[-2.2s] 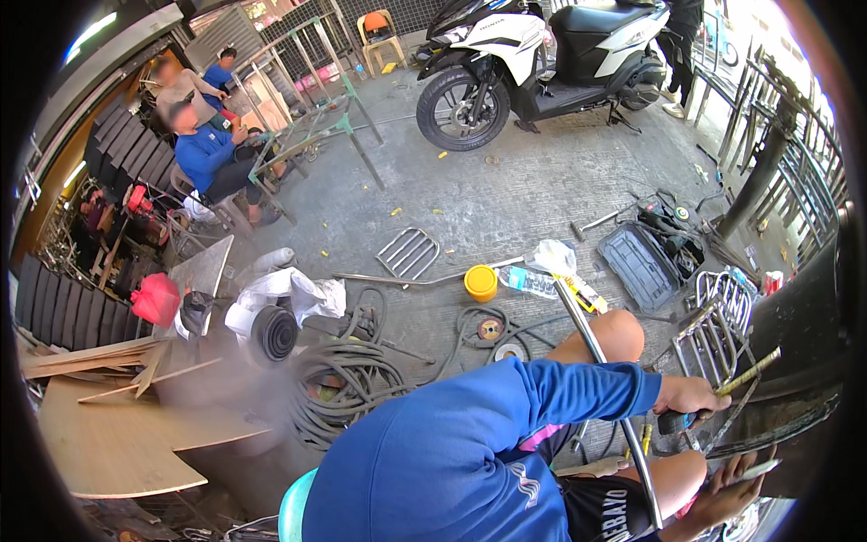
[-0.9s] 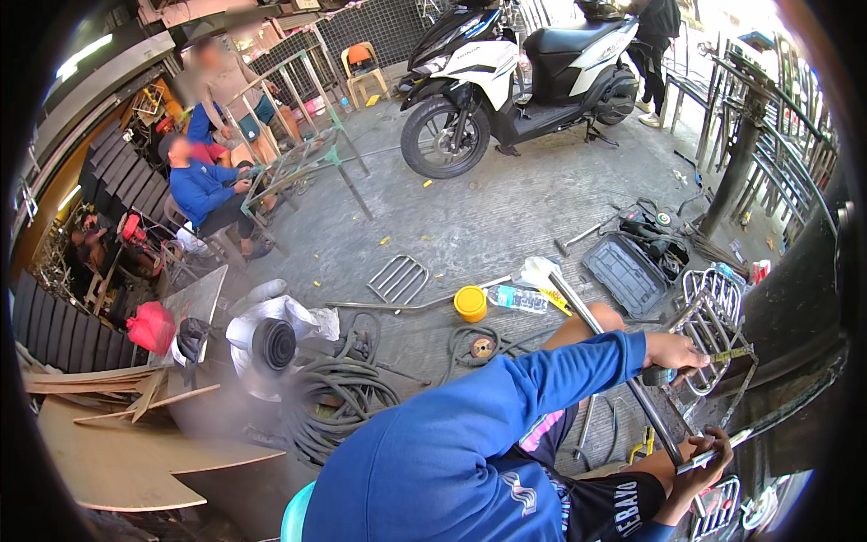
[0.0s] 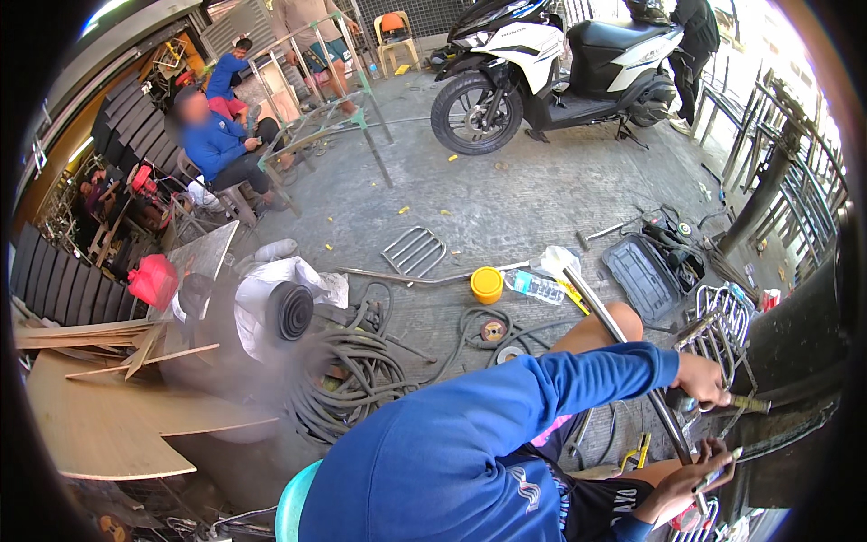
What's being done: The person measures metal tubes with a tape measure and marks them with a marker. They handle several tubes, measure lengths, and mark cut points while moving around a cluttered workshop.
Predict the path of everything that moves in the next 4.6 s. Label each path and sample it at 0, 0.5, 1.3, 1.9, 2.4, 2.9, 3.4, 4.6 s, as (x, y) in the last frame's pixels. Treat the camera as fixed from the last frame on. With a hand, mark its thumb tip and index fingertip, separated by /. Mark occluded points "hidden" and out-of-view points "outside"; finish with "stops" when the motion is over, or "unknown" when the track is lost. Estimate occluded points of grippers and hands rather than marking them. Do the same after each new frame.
shiny steel tube: (656, 398) (685, 440) (695, 462) (670, 440) (673, 440) (667, 440) (668, 437) (673, 430)
tape measure with yellow blade: (698, 400) (658, 459) (656, 459) (653, 452) (646, 442) (642, 446) (645, 445) (635, 380)
white marker with black cap: (715, 472) outside (694, 528) outside (698, 521) (698, 516) (695, 516) (697, 508)
left hand: (726, 402)/(702, 413) (697, 481)/(672, 470) (688, 481)/(672, 461) (676, 465)/(663, 444) (682, 466)/(669, 441) (678, 465)/(667, 442) (679, 466)/(667, 442) (662, 402)/(642, 388)
right hand: (728, 459)/(722, 452) (706, 534)/(702, 527) (703, 507)/(703, 516) (720, 520)/(728, 511) (701, 492)/(699, 486) (701, 487)/(699, 483) (694, 485)/(693, 487) (701, 480)/(712, 476)

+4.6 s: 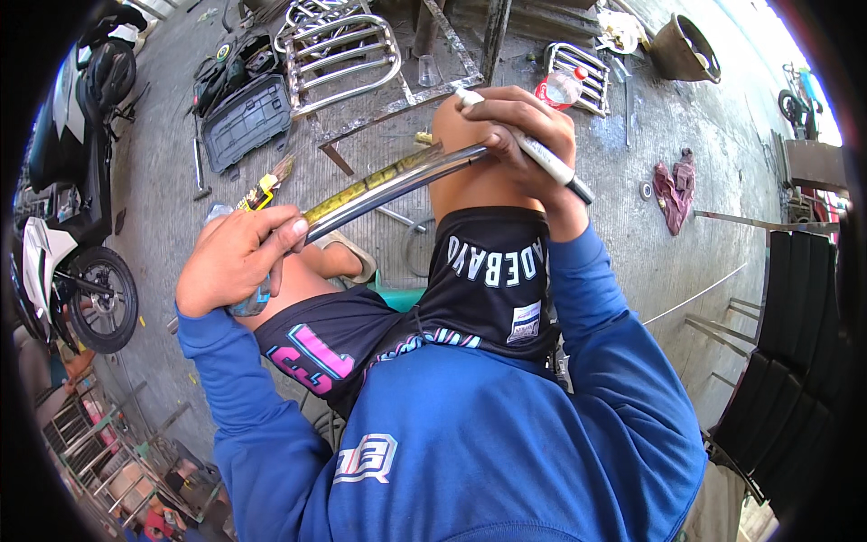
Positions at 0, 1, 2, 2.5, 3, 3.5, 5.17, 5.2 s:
shiny steel tube: (339, 217) (329, 217) (320, 224) (331, 220) (331, 218) (357, 200) (335, 214) (334, 214)
tape measure with yellow blade: (255, 287) (260, 273) (215, 289) (212, 288) (211, 309) (222, 304) stops
white marker with black cap: (531, 146) (515, 124) (524, 119) (526, 111) (520, 109) (617, 84) (535, 146) (532, 147)
left hand: (299, 224)/(278, 254) (310, 205)/(287, 240) (234, 267)/(213, 281) (236, 265)/(219, 291) (234, 265)/(212, 299) (244, 279)/(226, 307) (214, 253)/(218, 290) (214, 253)/(218, 290)
right hand: (472, 135)/(477, 107) (458, 138)/(453, 117) (466, 137)/(471, 123) (463, 133)/(460, 117) (455, 137)/(453, 114) (580, 34)/(570, 28) (469, 133)/(478, 105) (470, 132)/(480, 105)

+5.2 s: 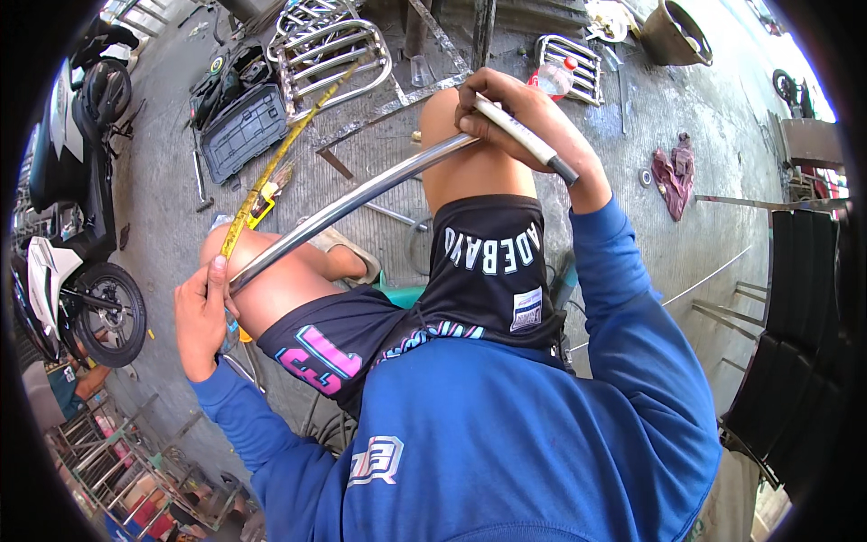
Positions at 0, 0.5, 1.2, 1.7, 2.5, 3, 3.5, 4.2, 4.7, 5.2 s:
shiny steel tube: (332, 213) (303, 235) (362, 192) (358, 196) (356, 207) (357, 204) (360, 203) (349, 183) (372, 193) (359, 206)
tape measure with yellow blade: (224, 305) (236, 283) (280, 269) (277, 272) (296, 251) (292, 247) (294, 244) (258, 272) (278, 281) (291, 245)
white marker with black cap: (520, 135) (523, 139) (610, 133) (583, 133) (562, 139) (530, 146) (523, 153) (507, 120) (651, 471) (770, 468)
left hand: (218, 257)/(224, 295) (245, 277)/(247, 265) (316, 202)/(294, 242) (319, 198)/(292, 234) (319, 223)/(293, 242) (313, 218)/(293, 234) (315, 215)/(296, 229) (294, 212)/(276, 230) (318, 217)/(291, 250) (324, 220)/(304, 244)
right hand: (459, 125)/(467, 99) (475, 137)/(480, 86) (578, 94)/(593, 81) (546, 99)/(554, 91) (529, 88)/(540, 79) (481, 133)/(464, 131) (464, 148)/(456, 144) (462, 133)/(453, 131) (537, 395)/(481, 453) (528, 485)/outside

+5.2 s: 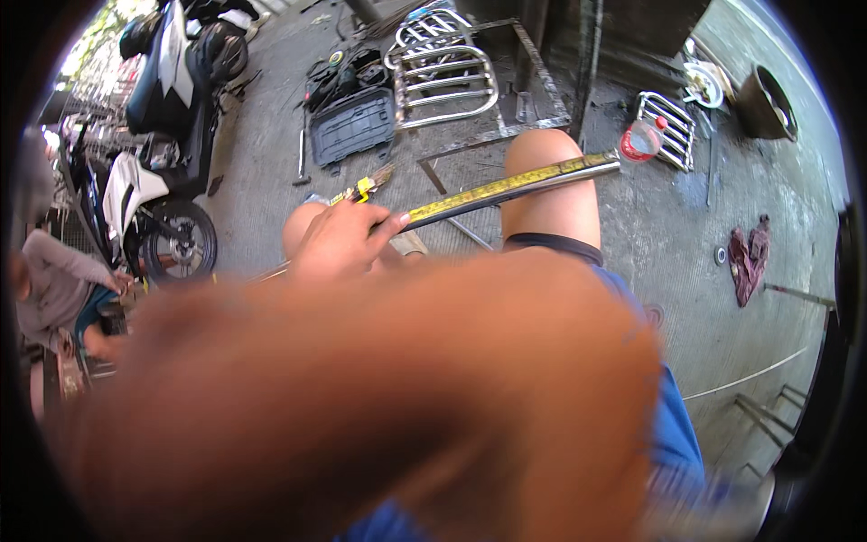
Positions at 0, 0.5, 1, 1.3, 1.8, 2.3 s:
tape measure with yellow blade: (373, 233) (354, 266) (356, 261) (354, 264) stops
white marker with black cap: (698, 501) (671, 208) (664, 201) (660, 194) (649, 220) (585, 208)
right hand: (463, 415)/(361, 432) (692, 179)/(643, 174) (649, 158)/(637, 142) (623, 163)/(630, 143) (608, 181)/(588, 169) (529, 186)/(527, 185)

